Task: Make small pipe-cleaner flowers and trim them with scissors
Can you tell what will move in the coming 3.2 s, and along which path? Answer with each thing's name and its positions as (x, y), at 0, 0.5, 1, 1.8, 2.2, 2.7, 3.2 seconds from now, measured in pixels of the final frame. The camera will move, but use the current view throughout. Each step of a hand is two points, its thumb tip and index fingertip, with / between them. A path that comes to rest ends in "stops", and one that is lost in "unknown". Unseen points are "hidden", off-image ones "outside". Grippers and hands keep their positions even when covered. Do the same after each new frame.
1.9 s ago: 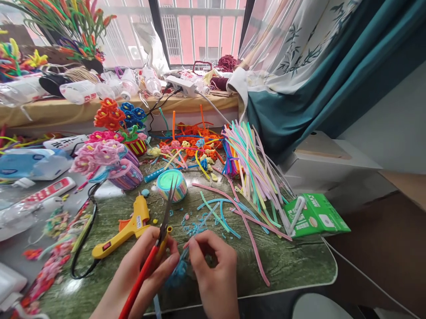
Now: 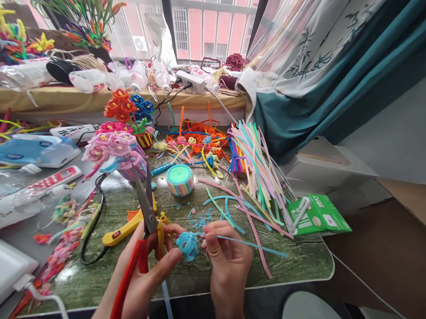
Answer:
scissors with red and yellow handles: (150, 227) (151, 229) (152, 232) (163, 237) (161, 237) (162, 234) (158, 226)
light blue pipe-cleaner flower with stem: (188, 245) (183, 242) (185, 247) (179, 267) (177, 265) (180, 264) (179, 256)
right hand: (203, 233)/(198, 243) (201, 241)/(195, 248) (199, 234)/(200, 253) (175, 261)/(182, 267) (175, 256)/(189, 267) (186, 240)/(195, 261) (180, 270)/(180, 242)

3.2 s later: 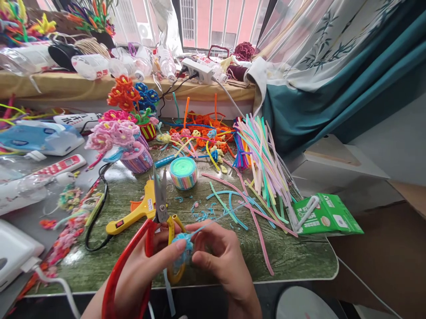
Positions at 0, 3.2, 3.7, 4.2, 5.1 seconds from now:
scissors with red and yellow handles: (161, 218) hidden hidden (162, 201) (164, 203)
light blue pipe-cleaner flower with stem: (182, 248) (198, 223) (198, 224) (194, 234) (192, 252)
right hand: (183, 262)/(183, 234) (197, 227)/(189, 211) (194, 229)/(192, 212) (194, 237)/(193, 216) (194, 257)/(203, 215)

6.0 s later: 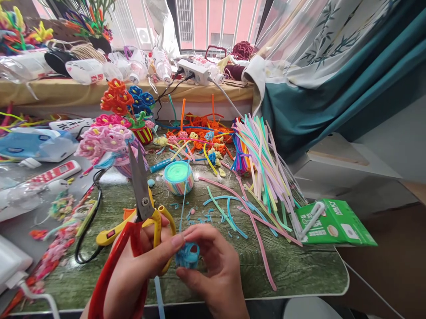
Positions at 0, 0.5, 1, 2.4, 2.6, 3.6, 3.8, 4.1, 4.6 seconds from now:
scissors with red and yellow handles: (145, 213) (147, 211) (157, 209) (152, 252) (157, 254) (161, 254) stops
light blue pipe-cleaner flower with stem: (187, 253) (188, 258) (190, 251) (190, 246) (193, 244) (191, 241) (191, 241) (193, 241) (194, 239)
left hand: (189, 230)/(163, 255) (188, 231)/(171, 231) (191, 229)/(168, 243) (155, 277)/(146, 259) (151, 278)/(149, 261) (161, 275)/(155, 258) (160, 276)/(157, 256) (164, 277)/(158, 252) (155, 275)/(155, 261)
right hand: (165, 281)/(185, 244) (172, 270)/(183, 247) (180, 256)/(183, 244) (180, 255)/(193, 235) (186, 251)/(194, 233) (181, 254)/(189, 232) (181, 253)/(191, 230) (184, 248)/(194, 226) (184, 244)/(196, 223)

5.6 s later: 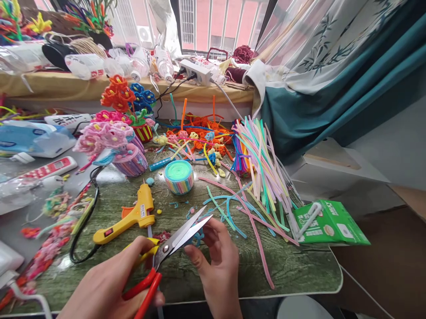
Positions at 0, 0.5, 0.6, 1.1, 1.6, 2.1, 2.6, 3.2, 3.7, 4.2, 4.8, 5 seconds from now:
scissors with red and yellow handles: (163, 252) (164, 251) (163, 251) (164, 253) (165, 249) (167, 246) (168, 247) (166, 249) (160, 236) (154, 223) (169, 221) (170, 225)
light blue pipe-cleaner flower with stem: (194, 237) (192, 238) (192, 238) (192, 237) (191, 235) (189, 237) (190, 239) (190, 238) (190, 237) (187, 237) (178, 260) (176, 264)
right hand: (182, 244)/(194, 225) (182, 246)/(187, 228) (181, 246)/(187, 229) (183, 243)/(189, 228) (183, 244)/(193, 223) (181, 249)/(189, 222) (183, 253)/(192, 221) (177, 251)/(191, 221) (179, 248)/(189, 221) (176, 248)/(186, 226) (194, 234)/(190, 237) (195, 231)/(192, 244)

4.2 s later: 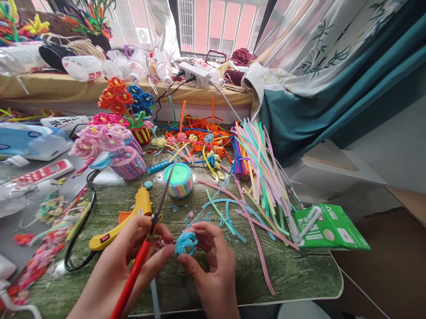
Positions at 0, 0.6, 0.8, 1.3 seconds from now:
scissors with red and yellow handles: (152, 229) (168, 226) (169, 231) (166, 227)
light blue pipe-cleaner flower with stem: (186, 243) (177, 268) (175, 271) (166, 265)
left hand: (170, 242)/(160, 238) (188, 243)/(173, 236) (186, 247)/(171, 244) (178, 246)/(166, 243)
right hand: (175, 254)/(185, 232) (193, 241)/(189, 243) (194, 237)/(191, 250) (181, 244)/(180, 256)

